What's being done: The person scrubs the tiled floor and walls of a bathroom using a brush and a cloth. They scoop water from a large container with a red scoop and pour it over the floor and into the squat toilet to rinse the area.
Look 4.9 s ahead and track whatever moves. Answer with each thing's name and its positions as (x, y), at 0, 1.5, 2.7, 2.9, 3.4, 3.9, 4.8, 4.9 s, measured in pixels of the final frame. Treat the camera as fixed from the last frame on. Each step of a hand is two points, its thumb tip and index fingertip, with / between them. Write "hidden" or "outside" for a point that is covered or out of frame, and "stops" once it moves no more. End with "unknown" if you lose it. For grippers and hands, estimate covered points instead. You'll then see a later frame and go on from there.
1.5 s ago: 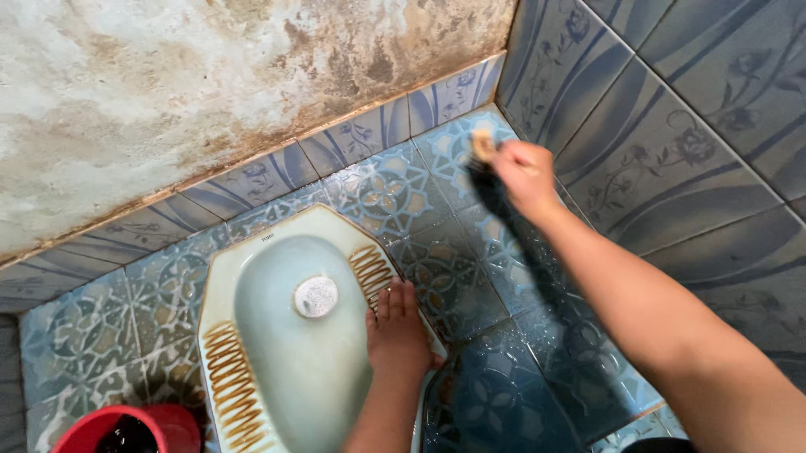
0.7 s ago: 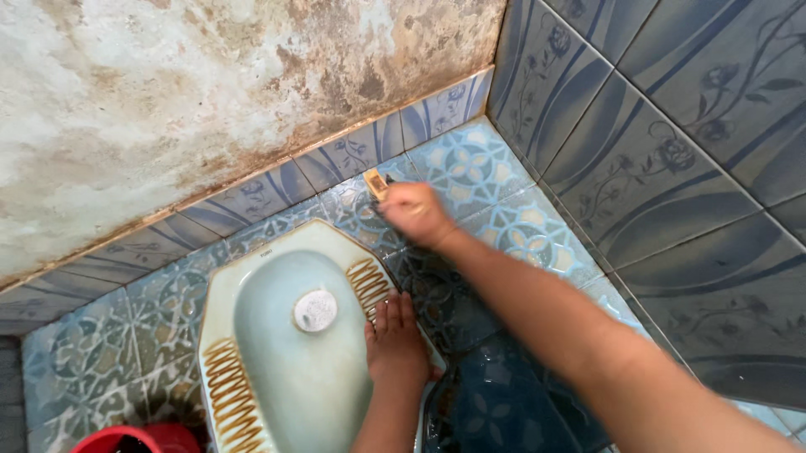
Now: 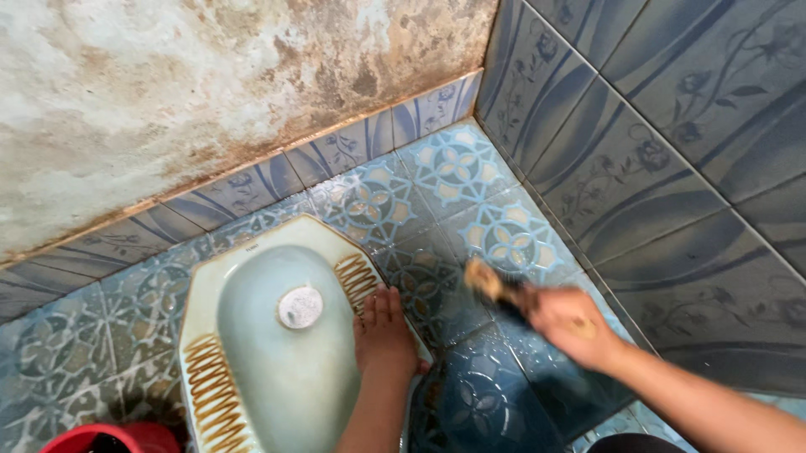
wooden-handled scrub brush: (496, 288) (573, 252) (566, 257) (540, 328) (549, 302) (529, 342) (498, 310) (497, 307)
left hand: (423, 371)/(389, 287) (432, 369)/(397, 284) (438, 365)/(405, 278) (439, 363)/(406, 277) (443, 361)/(407, 275) (442, 364)/(405, 278) (451, 374)/(408, 345) (457, 412)/(423, 376)
right hand: (526, 305)/(542, 313) (597, 278)/(620, 296) (593, 297)/(610, 307) (599, 376)/(611, 379) (599, 347)/(610, 349) (600, 387)/(605, 392) (528, 333)/(534, 343) (508, 338)/(519, 342)

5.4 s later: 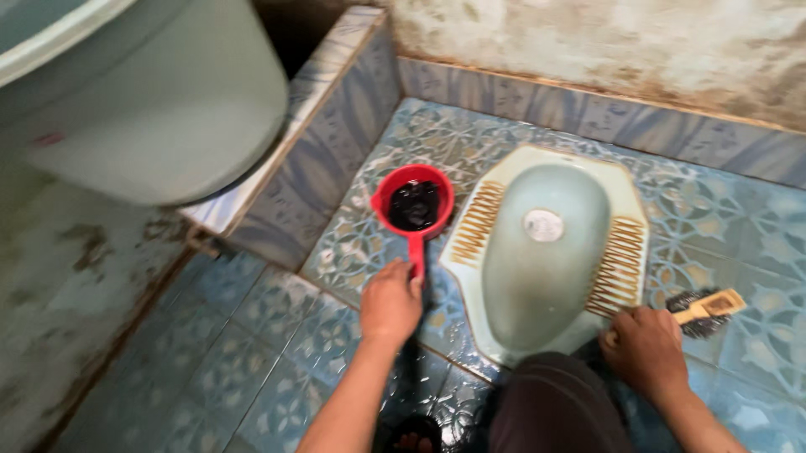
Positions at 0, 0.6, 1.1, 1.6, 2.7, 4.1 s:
wooden-handled scrub brush: (696, 312) (344, 261) (308, 325) (345, 334) (361, 332) (361, 332)
red plastic water scoop: (414, 205) (414, 205) (414, 205) (414, 205) (414, 205) (396, 209)
black cloth: (413, 205) (413, 205) (408, 187) (372, 171) (426, 208) (427, 295)
left hand: (418, 281)/(409, 266) (367, 282)/(401, 298) (335, 331)/(336, 340) (358, 342)/(346, 349) (399, 286)/(397, 281) (380, 265)/(368, 263)
right hand: (603, 331)/(620, 330) (380, 281)/(380, 276) (400, 197)/(398, 169) (353, 154)/(351, 155) (414, 222)/(406, 206) (425, 315)/(418, 295)

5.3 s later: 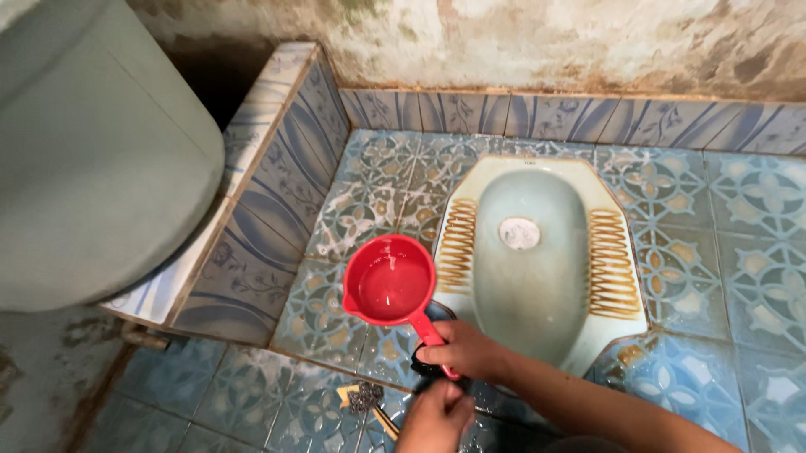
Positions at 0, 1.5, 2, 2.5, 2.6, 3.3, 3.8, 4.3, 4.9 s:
red plastic water scoop: (392, 283) (688, 184) (403, 281) (482, 232) (494, 234) outside hidden outside hidden
black cloth: (426, 361) (645, 275) (447, 357) (334, 358) (333, 348) (328, 264) (308, 300) (306, 341) outside
left hand: (466, 404)/(459, 403) (464, 394)/(465, 389) (414, 337)/(438, 329) (327, 330)/(325, 331) (311, 317)/(325, 325) (348, 256)/(330, 250) (281, 249)/(297, 259) (275, 273)/(292, 281) (143, 405)/(182, 415)
right hand: (419, 353)/(421, 354) (646, 262)/(649, 261) (459, 358)/(440, 331) (521, 320)/(502, 295) (530, 321)/(513, 296) (802, 217)/(774, 203) unknown

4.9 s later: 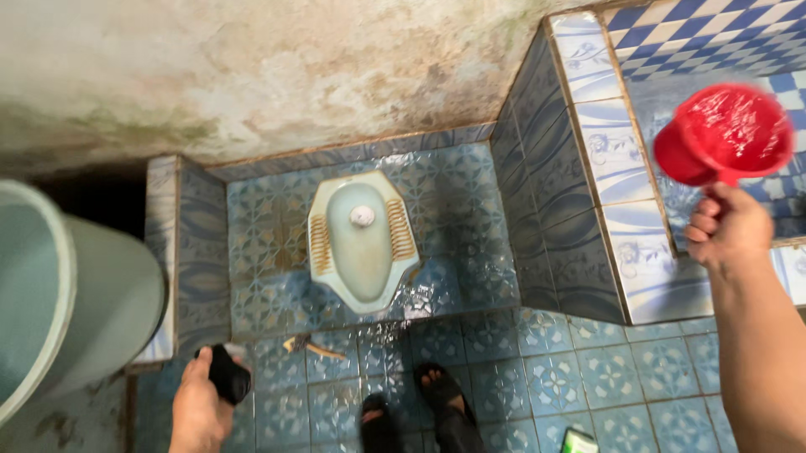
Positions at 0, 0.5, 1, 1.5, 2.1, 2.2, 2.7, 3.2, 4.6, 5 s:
red plastic water scoop: (727, 136) (543, 235) (410, 247) (300, 141) (700, 181) (721, 187) (667, 205) (737, 135) (460, 113) (597, 185)
black cloth: (227, 374) (196, 430) outside outside (211, 441) (227, 431) (319, 406) (332, 372) outside (284, 427)
left hand: (205, 350)/(216, 351) (168, 413)/(180, 410) outside outside (186, 420)/(192, 421) (204, 409)/(209, 410) (302, 379)/(304, 380) (323, 357)/(318, 349) outside/(264, 449) (276, 420)/(271, 406)
right hand: (720, 187)/(710, 195) (584, 293)/(576, 293) (420, 284)/(432, 280) (346, 235)/(348, 214) (676, 225)/(675, 242) (705, 227)/(715, 240) (663, 222)/(673, 227) (755, 204)/(744, 206) (469, 210)/(476, 190) (599, 257)/(599, 254)

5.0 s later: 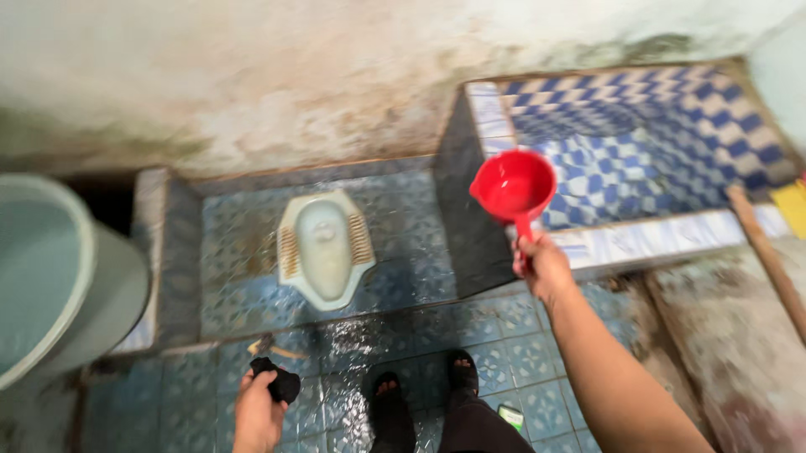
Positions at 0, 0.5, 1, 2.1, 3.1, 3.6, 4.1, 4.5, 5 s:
red plastic water scoop: (515, 187) (538, 221) (562, 230) (626, 232) (132, 339) (3, 268) outside outside (94, 296)
black cloth: (278, 380) (396, 314) (589, 344) (513, 404) outside outside outside outside (42, 428)
left hand: (272, 372)/(267, 364) (402, 311)/(389, 301) (584, 337)/(577, 334) (489, 394)/(483, 410) outside outside unknown
right hand: (520, 238)/(520, 236) (542, 278)/(542, 275) (603, 349)/(593, 326) (595, 276)/(588, 282) (212, 361)/(215, 366) (58, 300)/(70, 291) (27, 322)/(48, 325) (19, 316)/(29, 326) (120, 332)/(127, 344)

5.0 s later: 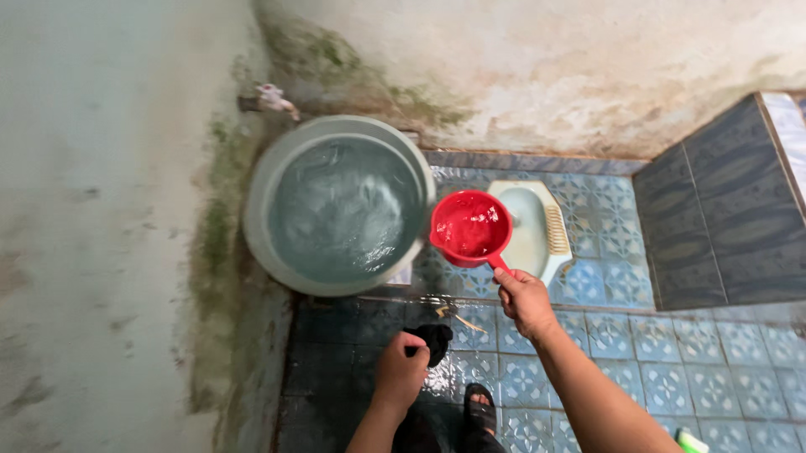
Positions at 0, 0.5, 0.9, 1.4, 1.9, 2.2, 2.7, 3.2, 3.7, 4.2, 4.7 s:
red plastic water scoop: (471, 230) (476, 269) (472, 269) (469, 275) (476, 276) stops
black cloth: (431, 342) (457, 321) (448, 299) (445, 291) (476, 265) (467, 271) (414, 265) (411, 237) (413, 252) (413, 256) (415, 247)
left hand: (425, 348)/(423, 346) (451, 326)/(449, 326) (444, 299)/(442, 298) (441, 285)/(441, 281) (439, 278)/(438, 269) (421, 278)/(423, 271) (418, 273)/(418, 256) stops
right hand: (499, 270)/(498, 282) (497, 297)/(498, 307) (480, 293)/(479, 300) (469, 298)/(478, 299) (477, 270)/(477, 260) (465, 269)/(470, 261) (414, 276)/(413, 262) (405, 249)/(408, 238) (412, 259)/(414, 246) (413, 260)/(414, 250) (416, 246)/(419, 234)

